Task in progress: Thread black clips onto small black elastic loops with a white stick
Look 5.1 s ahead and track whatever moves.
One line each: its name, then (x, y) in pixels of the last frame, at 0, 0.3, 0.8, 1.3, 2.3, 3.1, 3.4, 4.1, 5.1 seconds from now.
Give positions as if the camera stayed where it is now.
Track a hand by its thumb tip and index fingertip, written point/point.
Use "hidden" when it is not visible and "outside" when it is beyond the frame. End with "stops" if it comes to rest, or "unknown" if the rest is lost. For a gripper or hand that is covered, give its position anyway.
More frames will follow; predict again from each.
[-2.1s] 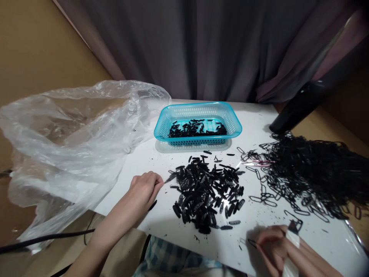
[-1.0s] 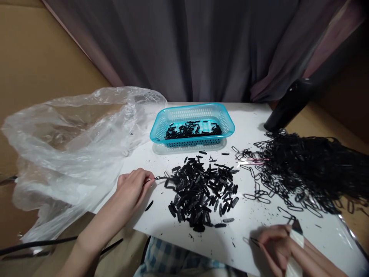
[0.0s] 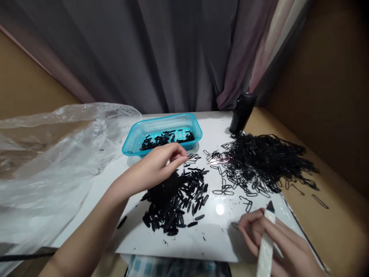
white stick with blade tip: hidden (268, 185) (265, 203) (212, 229) (211, 225) (229, 186) (234, 185) hidden (182, 227)
left hand: (189, 156)/(186, 162) (251, 155)/(263, 140) (227, 151)/(260, 141) (176, 202)/(184, 191) (145, 206)/(149, 205) (166, 198)/(172, 198) (165, 195)/(170, 200) (161, 203)/(166, 197) (149, 211)/(153, 203)

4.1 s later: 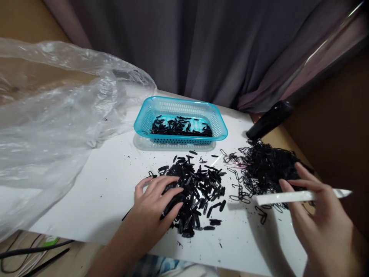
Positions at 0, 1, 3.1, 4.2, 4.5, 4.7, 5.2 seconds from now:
white stick with blade tip: hidden (205, 233) hidden (222, 249) (205, 251) (211, 252) (208, 256)
left hand: (176, 200)/(183, 193) (161, 206)/(167, 198) (157, 206)/(164, 203) (154, 198)/(162, 196) (152, 200)/(159, 197) (164, 222)/(174, 222) (160, 222)/(168, 224)

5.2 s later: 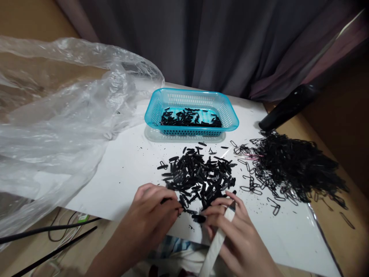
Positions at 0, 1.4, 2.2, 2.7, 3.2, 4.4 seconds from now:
white stick with blade tip: (219, 239) (185, 223) (197, 227) (186, 233) (202, 236) (194, 234)
black loop with clip: (166, 201) (161, 203) (147, 199) (144, 199) (144, 199) (156, 198)
left hand: (173, 206)/(180, 208) (161, 202)/(167, 203) (145, 207)/(151, 204) (145, 198)/(150, 200) (148, 195)/(151, 197) (164, 192)/(147, 205)
right hand: (219, 229)/(208, 230) (195, 217)/(186, 221) (205, 219)/(189, 219) (197, 220)/(181, 221) (195, 209)/(203, 218) (184, 205)/(195, 218)

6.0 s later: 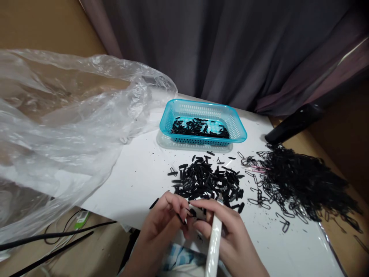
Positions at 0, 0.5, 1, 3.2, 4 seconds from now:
white stick with blade tip: (214, 242) (213, 244) (235, 231) hidden hidden
black loop with clip: (183, 219) (182, 232) (181, 245) hidden hidden
left hand: (186, 211)/(180, 219) (185, 225)/(170, 240) (182, 240)/(172, 257) (163, 169)/(171, 164) (170, 170)/(172, 169)
right hand: (194, 223)/(189, 209) (201, 225)/(194, 222) (223, 203)/(224, 201) (322, 184)/(312, 171) unknown

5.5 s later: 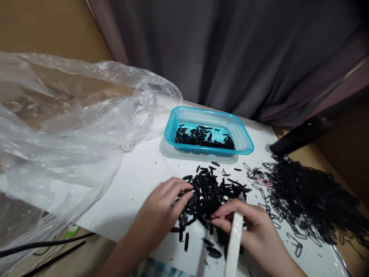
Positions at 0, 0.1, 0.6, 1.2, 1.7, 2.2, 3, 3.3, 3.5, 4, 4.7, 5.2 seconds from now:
white stick with blade tip: (235, 239) (243, 237) (270, 223) (273, 243) (285, 247) (298, 192) (326, 207) (321, 213) (282, 220) (256, 214) (250, 208) (277, 212)
left hand: (188, 196)/(193, 192) (184, 186)/(187, 186) (187, 176)/(185, 184) (229, 211)/(231, 216) (245, 213)/(245, 214) (225, 171)/(224, 172) (228, 172)/(224, 169) (229, 174)/(226, 170) (257, 165)/(261, 167) (239, 192)/(241, 191) (227, 186)/(221, 193) (233, 191)/(225, 195)
right hand: (214, 219)/(215, 219) (224, 214)/(224, 212) (253, 199)/(253, 196) (243, 223)/(243, 215) (254, 218)/(254, 211) (301, 179)/(296, 174) (330, 179)/(311, 184) (320, 182)/(306, 189) (283, 190)/(276, 195) (257, 198)/(252, 198) (251, 193)/(249, 192) (264, 187)/(254, 189)

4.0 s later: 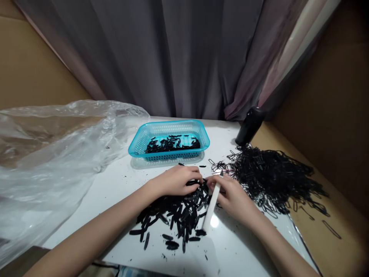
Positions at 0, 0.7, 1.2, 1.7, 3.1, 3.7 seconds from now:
white stick with blade tip: (213, 202) (208, 198) (226, 196) (216, 218) (203, 233) (233, 192)
left hand: (198, 186)/(201, 185) (185, 183)/(178, 191) (190, 186)/(185, 192) (187, 191)/(193, 190) (174, 178)/(176, 183) (174, 196)/(178, 191)
right hand: (214, 187)/(208, 189) (209, 184)/(207, 184) (213, 176)/(211, 180) (202, 208)/(204, 205) (208, 217)/(202, 217) (223, 174)/(232, 180)

